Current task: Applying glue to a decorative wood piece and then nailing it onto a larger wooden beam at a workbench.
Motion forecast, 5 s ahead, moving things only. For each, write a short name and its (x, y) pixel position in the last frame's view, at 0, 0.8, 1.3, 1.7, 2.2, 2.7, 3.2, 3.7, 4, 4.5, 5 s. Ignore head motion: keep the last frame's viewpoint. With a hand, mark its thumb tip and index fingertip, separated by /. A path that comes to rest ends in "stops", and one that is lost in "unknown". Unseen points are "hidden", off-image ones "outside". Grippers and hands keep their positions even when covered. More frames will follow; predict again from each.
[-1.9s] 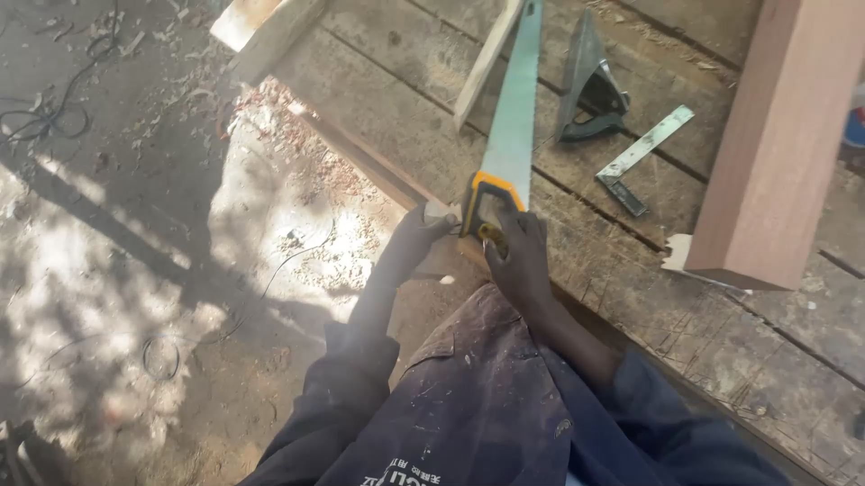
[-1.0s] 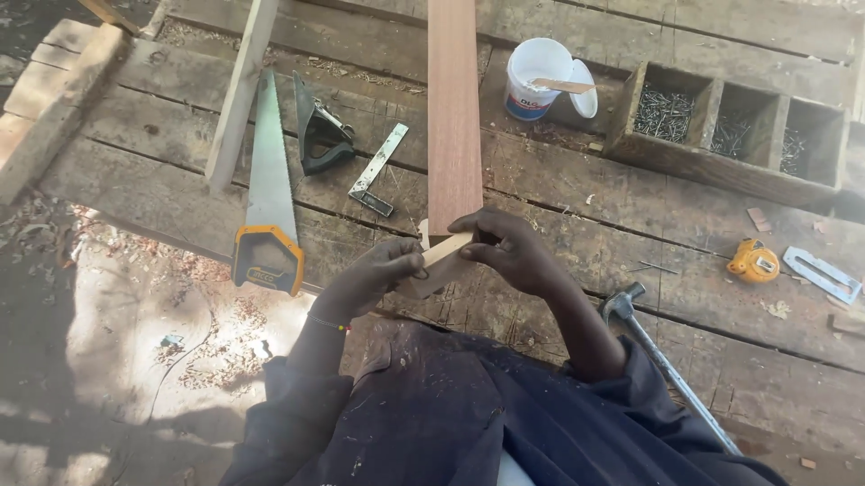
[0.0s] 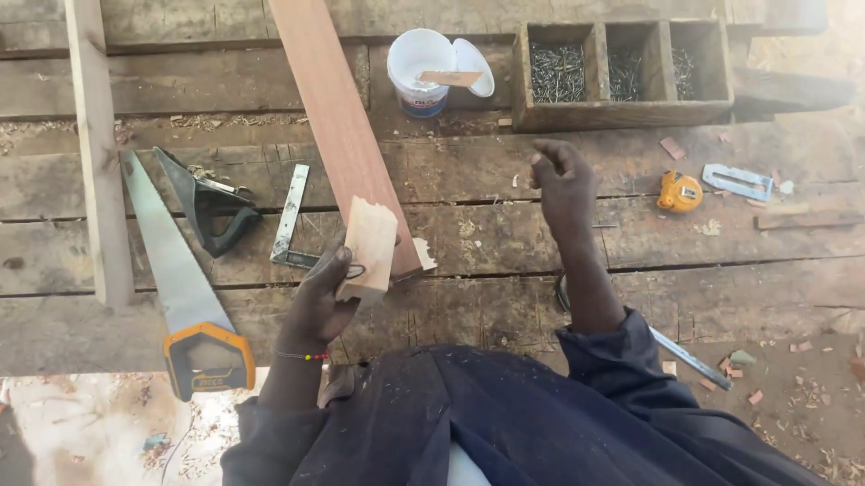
decorative wood moulding piece: (368, 248) (316, 254) (324, 247) (302, 246) (299, 234) (279, 261) (299, 254) (296, 240) (298, 247) (280, 250) (295, 259)
wooden glue spreader stick: (449, 78) (471, 66) (459, 131) (418, 151) (357, 227) (347, 233) (353, 232) (344, 292) (335, 293) (350, 305) (355, 257)
left hand: (351, 246)/(366, 217) (293, 238)/(330, 224) (293, 230)/(328, 213) (261, 244)/(295, 225) (255, 244)/(277, 224) (330, 296)/(242, 266) (315, 282)/(261, 255) (266, 258)/(259, 233) (325, 277)/(247, 247) (276, 275)/(236, 234) (250, 274)/(258, 237)
right hand: (536, 158)/(535, 143) (508, 60)/(499, 55) (486, 160)/(481, 146) (464, 197)/(460, 180) (429, 258)/(423, 238) (427, 269)/(416, 256) (429, 270)/(417, 258) (422, 307)/(407, 294) (417, 305)/(402, 295) (432, 306)/(416, 297) (430, 279)/(421, 266)

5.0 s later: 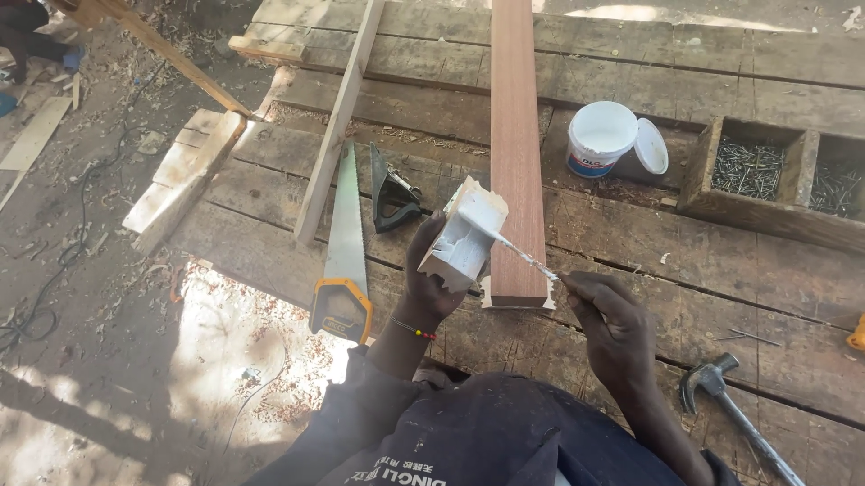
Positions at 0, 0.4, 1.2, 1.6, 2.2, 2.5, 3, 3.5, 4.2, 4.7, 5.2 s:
decorative wood moulding piece: (465, 235) (474, 240) (476, 235) (477, 237) (469, 230) (476, 230) (496, 238) (526, 276) stops
wooden glue spreader stick: (514, 248) (529, 238) (539, 240) (540, 250) (500, 292) (492, 287) (629, 144) (625, 153) stops
left hand: (433, 231)/(444, 210) (436, 222)/(462, 216) (441, 216)/(473, 217) (493, 269)/(451, 218) (455, 230)/(450, 186) (449, 203)/(474, 178) (506, 238)/(485, 203) (524, 298)/(539, 263) (536, 312)/(547, 260) (583, 357)/(574, 329) (614, 338)/(603, 306)
right hand: (569, 294)/(565, 279) (581, 288)/(573, 272) (589, 293)/(584, 280) (589, 302)/(583, 292) (564, 330)/(556, 315) (554, 312)/(546, 300) (619, 130)/(650, 154) (731, 287)/(730, 272) (764, 341)/(761, 328) (791, 253)/(781, 245) (772, 171)/(746, 172)

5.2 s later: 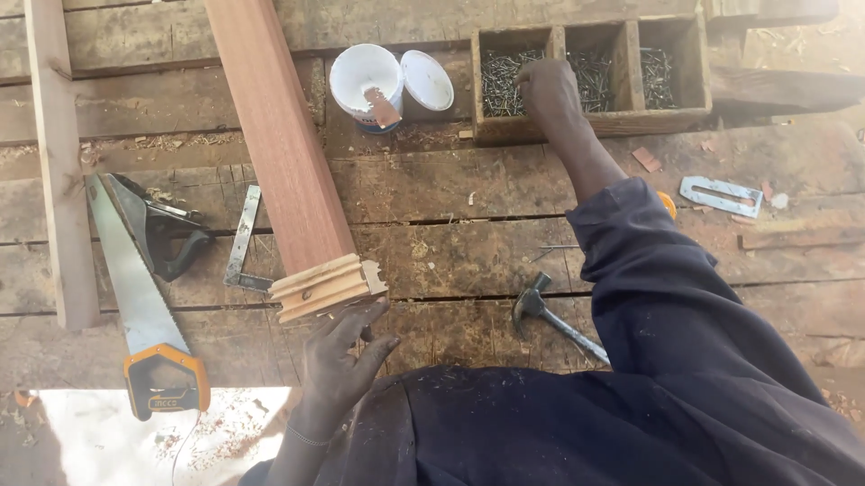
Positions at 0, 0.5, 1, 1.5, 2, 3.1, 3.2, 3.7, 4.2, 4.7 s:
left hand: (397, 340)/(384, 305) (403, 317)/(393, 287) (414, 304)/(404, 275) (412, 302)/(404, 276) (411, 299)/(401, 273) (414, 301)/(404, 277) (417, 301)/(406, 275) (410, 306)/(400, 280) (421, 309)/(413, 284) (421, 313)/(413, 285)
right hand: (532, 80)/(512, 86) (525, 102)/(511, 97) (492, 75)/(497, 88) (512, 67)/(502, 69) (503, 72)/(500, 83) (517, 77)/(503, 84) (512, 83)/(505, 87) (494, 69)/(498, 74) (514, 69)/(505, 66) (521, 72)/(505, 66)

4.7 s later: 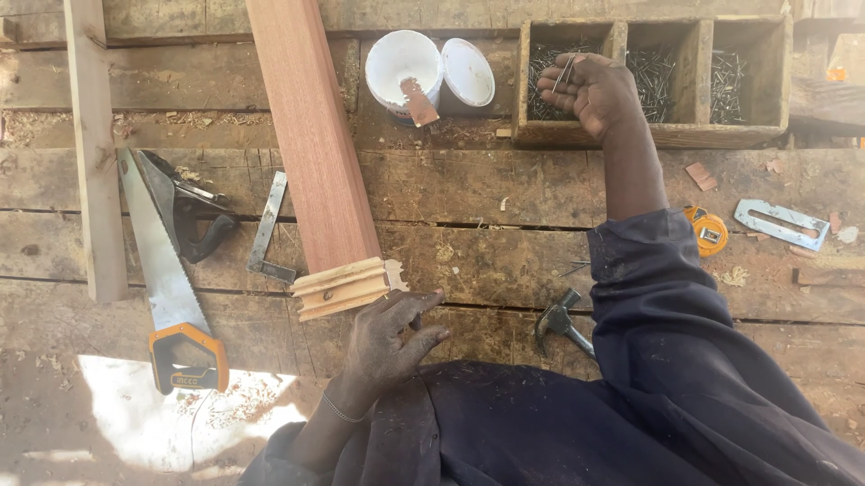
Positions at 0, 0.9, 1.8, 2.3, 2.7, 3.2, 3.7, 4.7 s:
small bunch of nails: (564, 73) (565, 75) (454, 275) (452, 313) (437, 317) (441, 316) (441, 317) (427, 323)
left hand: (446, 328)/(439, 297) (442, 336)/(437, 304) (436, 250)/(470, 244) (462, 288)/(481, 278) (441, 291)/(458, 283) (446, 286)/(463, 282) (450, 291)/(466, 284) (435, 293)/(453, 285)
right hand: (575, 71)/(557, 63) (559, 79)/(559, 63) (460, 261)/(450, 242) (575, 69)/(551, 68) (538, 81)/(548, 89) (564, 42)/(558, 43) (554, 53)/(548, 50) (540, 65)/(542, 70)

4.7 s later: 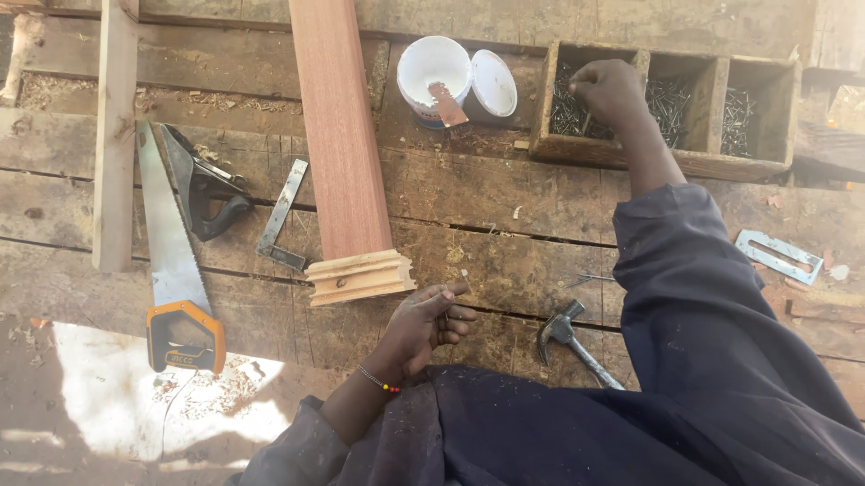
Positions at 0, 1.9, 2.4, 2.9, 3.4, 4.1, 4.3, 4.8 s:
claw hammer: (584, 355) hidden hidden hidden (591, 350) (525, 315) (534, 288) (493, 292)
left hand: (450, 291)/(467, 286) (412, 362)/(416, 367) (363, 383)/(371, 380) (332, 338)/(333, 320) (302, 275)/(304, 266) (333, 252)/(333, 232) (340, 248)/(339, 228) (340, 246)/(346, 224)

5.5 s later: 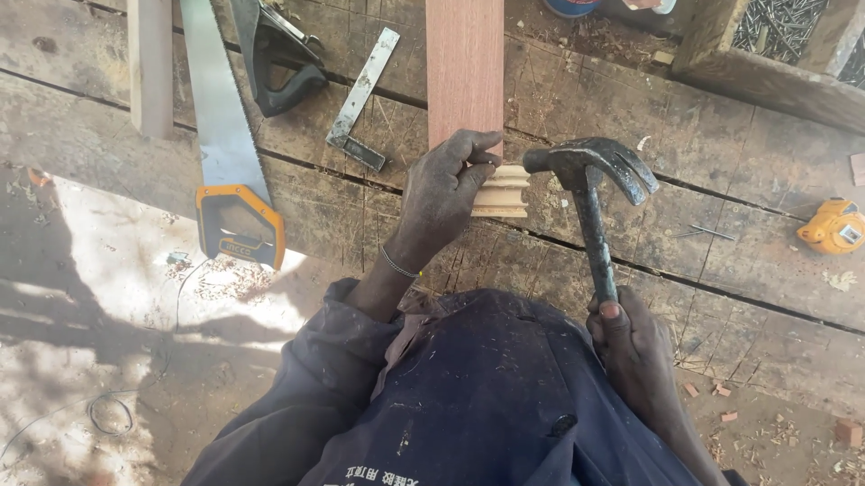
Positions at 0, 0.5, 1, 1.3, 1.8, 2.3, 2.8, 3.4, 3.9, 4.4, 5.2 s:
decorative wood moulding piece: (493, 192) (494, 192) (496, 192) (498, 192) (496, 189) (478, 193) (484, 185) (481, 180) (462, 185) (437, 182) (435, 180)
claw hammer: (595, 236) (586, 240) (562, 228) (607, 237) (564, 239) (648, 266) (642, 293) (631, 318) (646, 255) (666, 250) (674, 259)
left hand: (487, 163)/(499, 140) (492, 167)/(503, 140) (498, 169)/(498, 135) (497, 169)/(498, 134) (496, 169)/(499, 133) (473, 184)/(482, 154) (468, 223)/(476, 180) (477, 219)/(476, 175) (464, 218)/(466, 179) (453, 219)/(450, 177) (454, 217)/(447, 176)
right hand: (614, 300)/(593, 317) (608, 307)/(589, 316) (588, 300)/(586, 306) (603, 325)/(594, 324) (586, 316)/(595, 305) (648, 330)/(614, 341) (644, 348)/(612, 355) (628, 363)/(601, 366) (637, 307)/(610, 312) (642, 308)/(615, 313) (650, 315)/(617, 313)

